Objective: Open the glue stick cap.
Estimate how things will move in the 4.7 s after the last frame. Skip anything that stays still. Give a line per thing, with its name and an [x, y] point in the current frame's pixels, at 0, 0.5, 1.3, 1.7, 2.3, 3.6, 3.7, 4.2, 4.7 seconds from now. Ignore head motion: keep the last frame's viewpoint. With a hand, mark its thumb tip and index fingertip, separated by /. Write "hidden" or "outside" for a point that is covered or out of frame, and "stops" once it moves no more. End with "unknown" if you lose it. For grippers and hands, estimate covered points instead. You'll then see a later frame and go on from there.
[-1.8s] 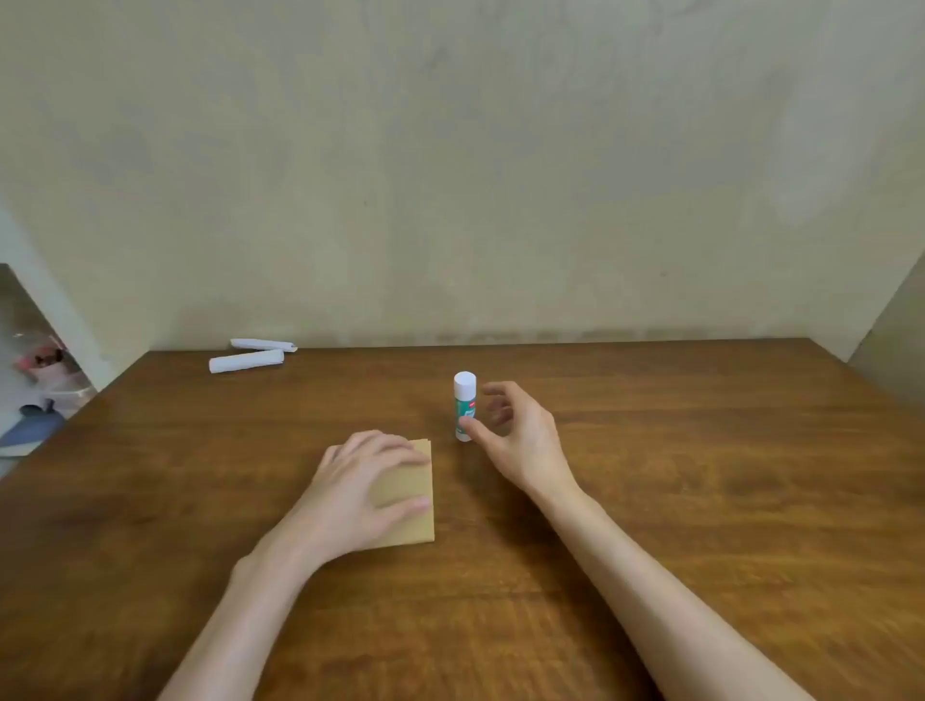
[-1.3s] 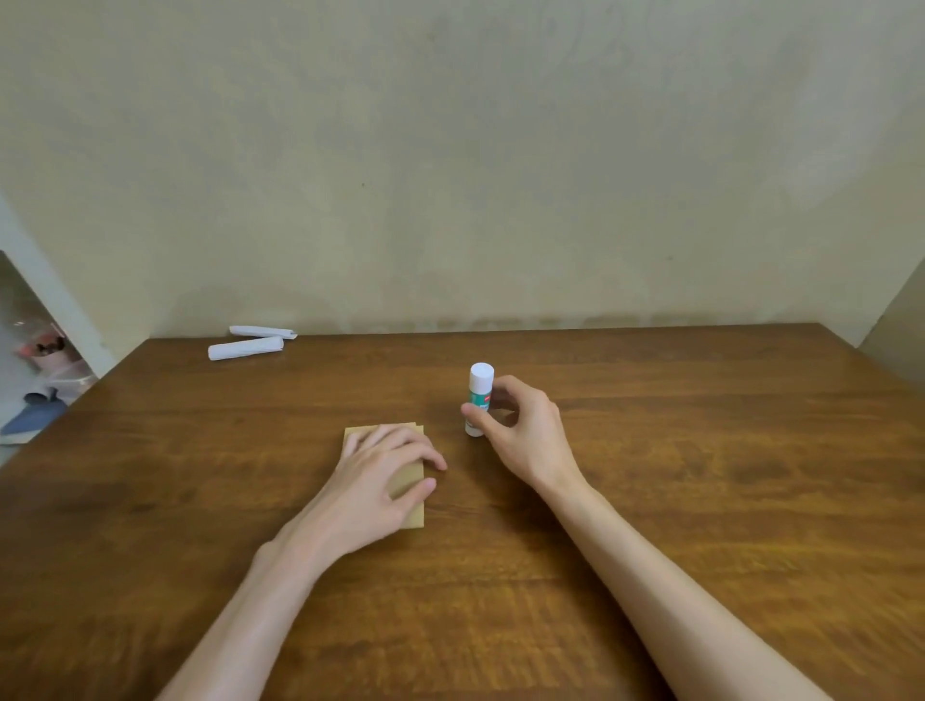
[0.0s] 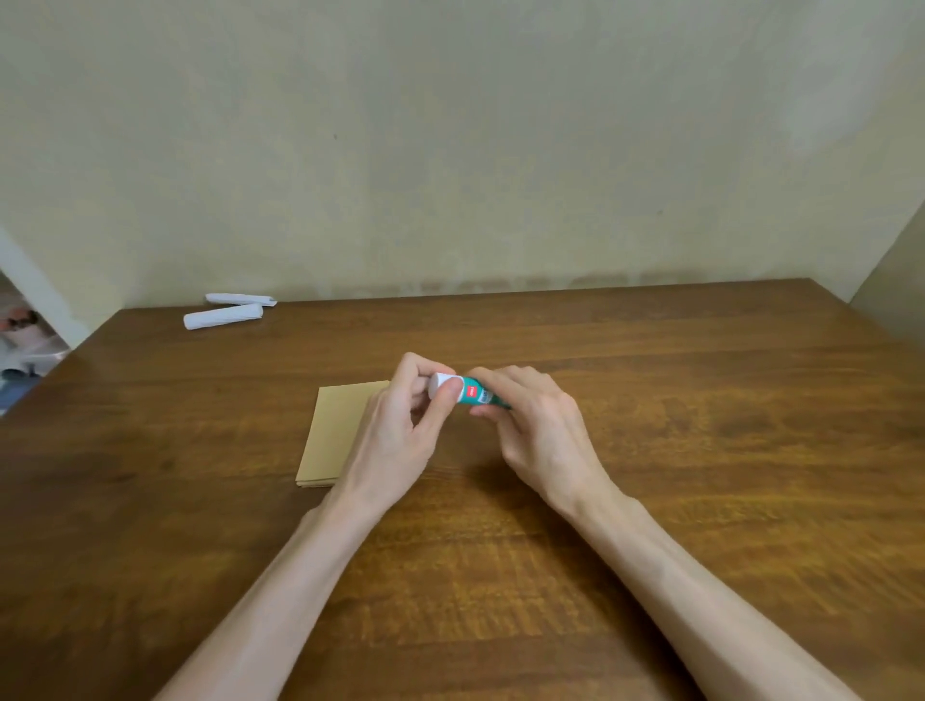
green and white glue stick: [478, 393] [480, 413] [486, 389] [467, 412] [468, 414] [468, 413] [466, 417] [459, 423] [414, 396]
white glue stick cap: [444, 386] [441, 404] [479, 351] [511, 392] [516, 398] [512, 396] [512, 401] [512, 406] [513, 381]
left hand: [458, 386]/[453, 384] [461, 389]/[455, 403] [471, 401]/[454, 353] [479, 424]/[479, 389] [488, 419]/[502, 412] [484, 427]/[489, 416] [482, 426]/[489, 419] [477, 421]/[475, 448] [434, 404]/[444, 402]
right hand: [481, 403]/[472, 380] [464, 422]/[457, 409] [476, 387]/[471, 374] [489, 370]/[504, 419] [490, 377]/[527, 430] [486, 376]/[514, 437] [490, 382]/[518, 438] [484, 382]/[510, 437] [492, 382]/[512, 402]

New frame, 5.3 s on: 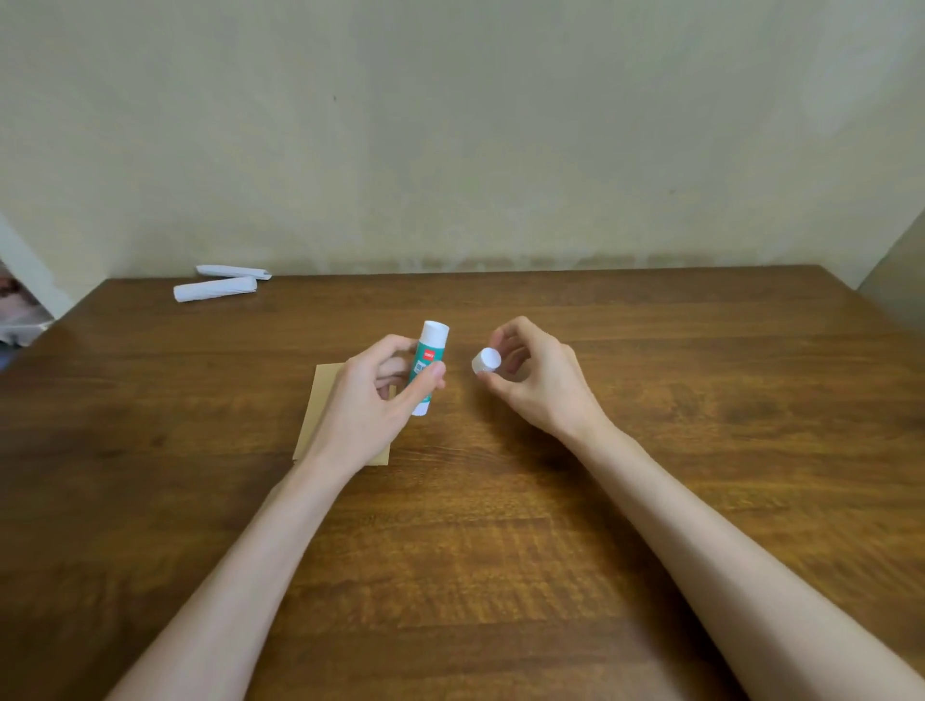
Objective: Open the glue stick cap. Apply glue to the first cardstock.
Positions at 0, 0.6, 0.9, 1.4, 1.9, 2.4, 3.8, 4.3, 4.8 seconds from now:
green and white glue stick: [428, 367] [418, 364] [437, 356] [448, 367] [450, 369] [449, 367] [487, 355] [496, 327] [495, 322]
white glue stick cap: [487, 361] [465, 339] stops
left hand: [442, 369]/[431, 354] [430, 362]/[418, 344] [438, 358]/[438, 342] [448, 367]/[452, 354] [448, 369]/[451, 352] [449, 371]/[455, 353] [467, 395]/[453, 342] [422, 379]/[405, 323] [409, 381]/[390, 320]
right hand: [480, 371]/[495, 349] [459, 347]/[476, 328] [458, 391]/[461, 370] [484, 381]/[473, 391] [475, 414]/[490, 385] [488, 393]/[482, 394] [483, 382]/[487, 358] [489, 347]/[500, 332] [484, 345]/[501, 327]

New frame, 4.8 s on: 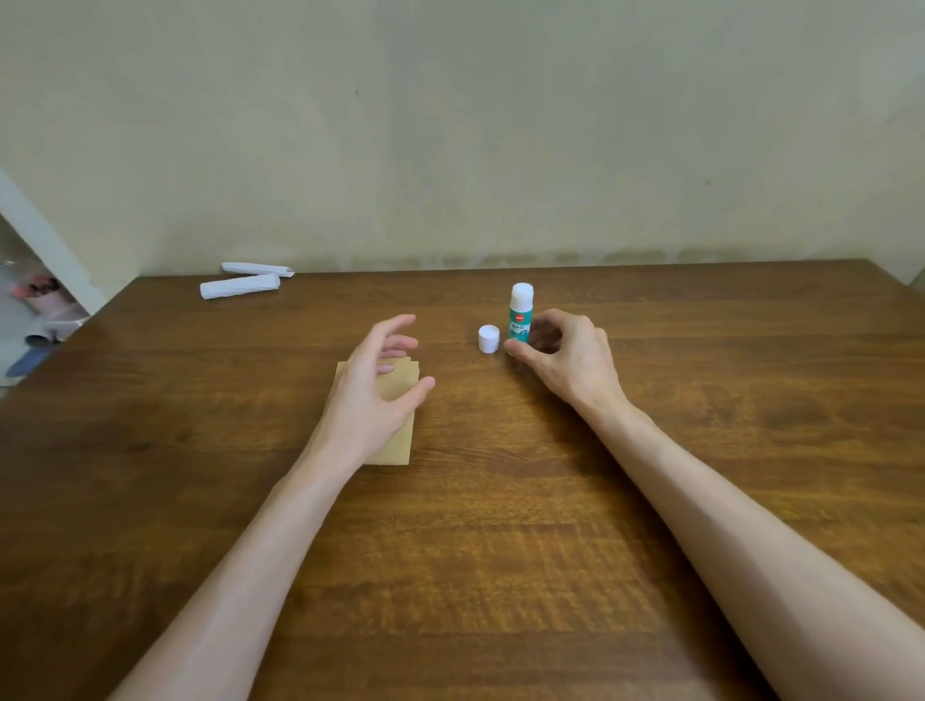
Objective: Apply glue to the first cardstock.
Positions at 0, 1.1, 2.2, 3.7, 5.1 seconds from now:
green and white glue stick: [519, 319] [520, 321] [520, 321] [504, 403] [494, 416]
tan cardstock sheet: [390, 393] [374, 406] [542, 450] [528, 461] [528, 461]
left hand: [431, 380]/[411, 317] [404, 376]/[397, 350] [507, 452]/[504, 426] [506, 471]/[489, 410] [507, 476]/[483, 399]
right hand: [507, 343]/[525, 325] [512, 373]/[521, 355] [547, 421]/[544, 384] [497, 415]/[497, 395] [494, 430]/[489, 403]

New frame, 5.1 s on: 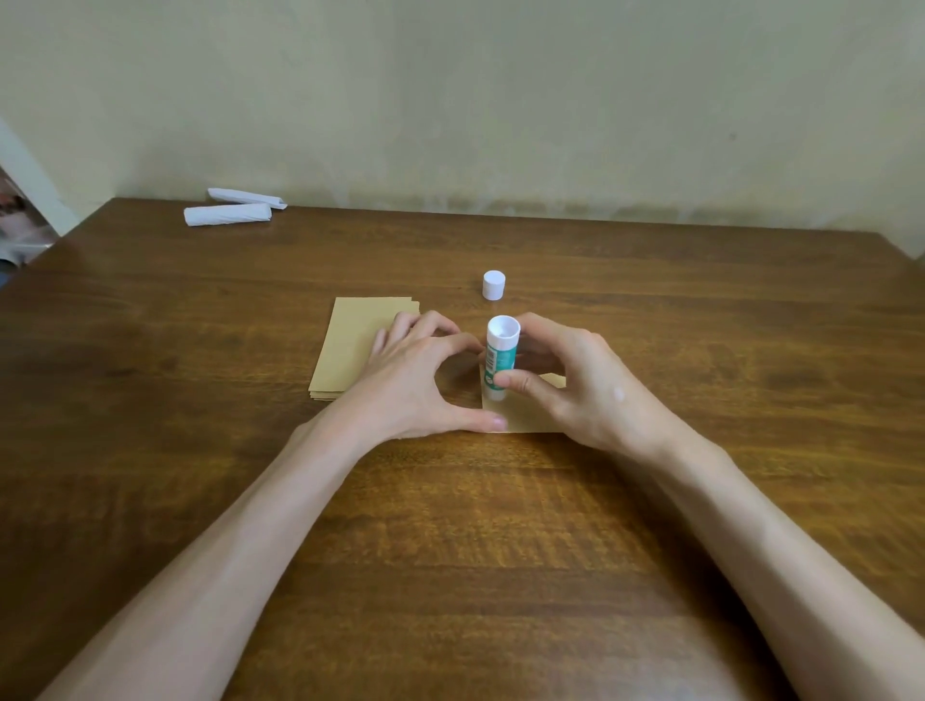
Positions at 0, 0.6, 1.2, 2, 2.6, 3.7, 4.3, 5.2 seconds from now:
green and white glue stick: [500, 358] [507, 348] [499, 333] [496, 360] [496, 350] [520, 306] [493, 353] [495, 327]
right hand: [499, 373]/[495, 345] [495, 362]/[519, 342] [492, 346]/[503, 322] [491, 380]/[495, 350] [489, 369]/[491, 339] [504, 325]/[518, 296] [487, 373]/[487, 340] [484, 345]/[503, 319]

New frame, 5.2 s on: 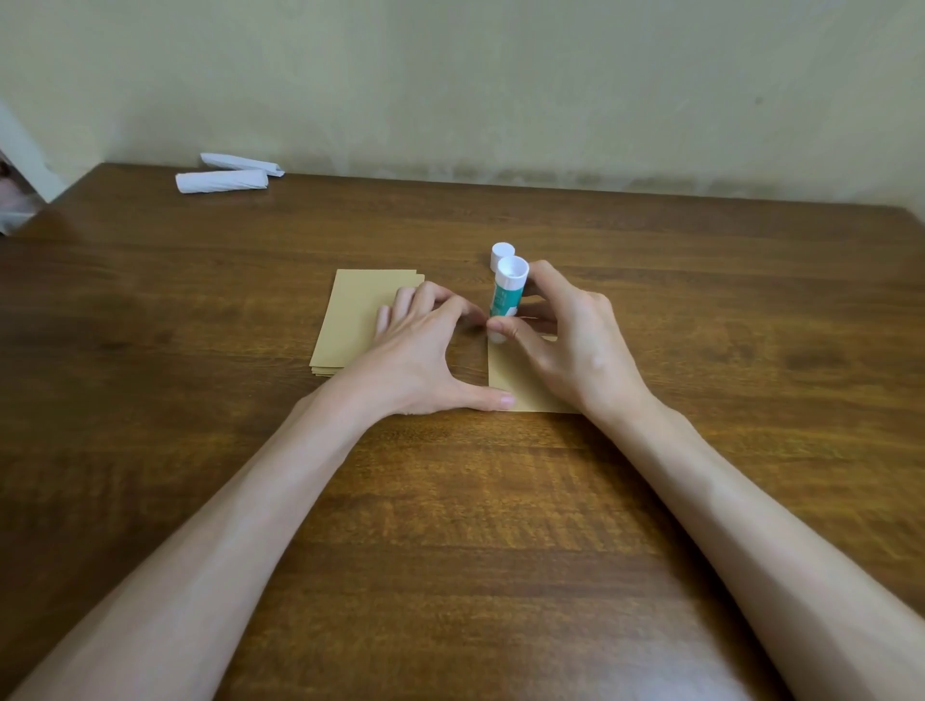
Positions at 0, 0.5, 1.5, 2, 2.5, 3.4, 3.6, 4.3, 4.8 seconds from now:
green and white glue stick: [506, 301] [539, 295] [520, 300] [533, 302] [556, 303] [590, 305] [602, 306] [630, 306] [601, 294]
left hand: [514, 397]/[484, 312] [515, 400]/[499, 329] [513, 401]/[500, 329] [513, 399]/[498, 331] stops
right hand: [493, 320]/[513, 293] [522, 309]/[537, 283] [504, 317]/[524, 292] [528, 320]/[537, 299] [551, 321]/[558, 299] [586, 324]/[591, 305] [597, 325]/[602, 300] [621, 323]/[626, 292] [586, 301]/[591, 282]

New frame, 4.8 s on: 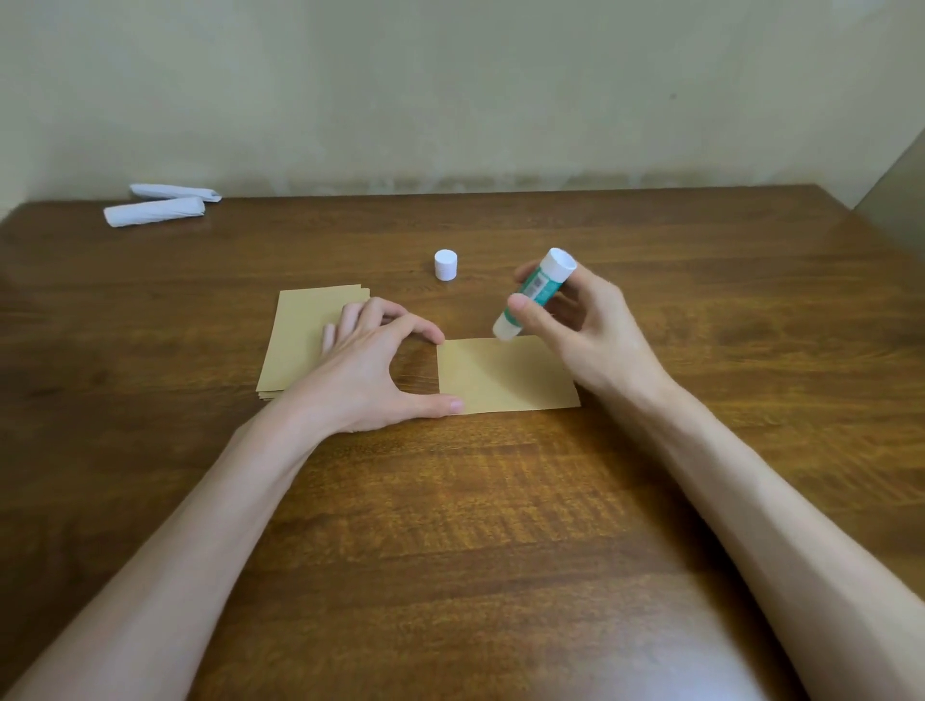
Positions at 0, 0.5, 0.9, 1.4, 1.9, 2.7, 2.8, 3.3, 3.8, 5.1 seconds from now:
green and white glue stick: [535, 292] [456, 315] [459, 313] [476, 314] [499, 313] [555, 313] [560, 312] [571, 310] [554, 279] [494, 317]
right hand: [521, 300]/[525, 281] [451, 328]/[453, 306] [443, 328]/[462, 309] [462, 328]/[471, 306] [491, 330]/[495, 310] [550, 328]/[550, 306] [554, 328]/[553, 305] [562, 329]/[563, 302] [543, 293]/[549, 253] [496, 335]/[495, 312]

